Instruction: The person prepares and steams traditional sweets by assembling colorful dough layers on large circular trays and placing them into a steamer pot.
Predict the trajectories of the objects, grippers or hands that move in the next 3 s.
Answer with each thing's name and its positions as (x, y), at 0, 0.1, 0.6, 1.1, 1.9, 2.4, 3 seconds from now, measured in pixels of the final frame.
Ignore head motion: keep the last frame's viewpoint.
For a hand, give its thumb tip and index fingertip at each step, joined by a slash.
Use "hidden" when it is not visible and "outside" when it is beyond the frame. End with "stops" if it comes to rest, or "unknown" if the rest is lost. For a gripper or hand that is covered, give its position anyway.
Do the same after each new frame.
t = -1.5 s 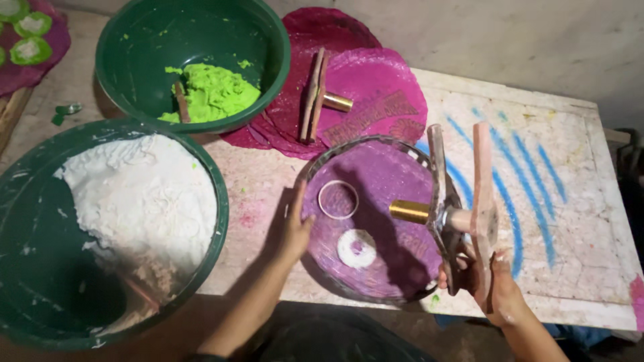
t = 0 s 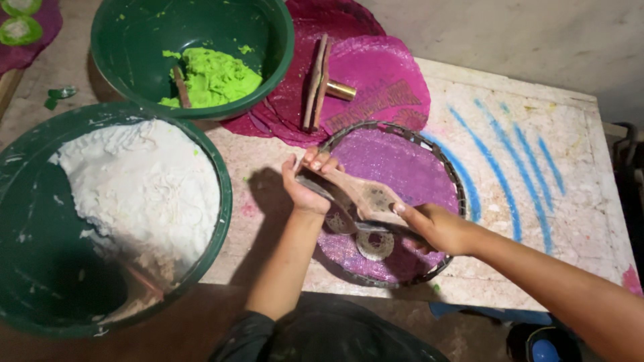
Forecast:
wooden dough press with brass nozzle: (370, 201) (371, 197) (355, 202) (425, 186) (433, 187) (359, 166) (364, 158)
thin ring mold: (340, 219) (340, 219) (340, 219) (348, 215) (355, 183) stops
left hand: (290, 155)/(307, 163) (295, 151)/(310, 159) (282, 150)/(296, 160) (353, 216)/(339, 171) (365, 190)/(346, 142) (275, 115)/(302, 128) (287, 112)/(306, 127)
right hand: (399, 206)/(407, 237) (400, 203)/(412, 228) (384, 210)/(385, 228) (465, 203)/(443, 230) (468, 206)/(436, 226) (387, 171)/(397, 196) (389, 163)/(395, 174)

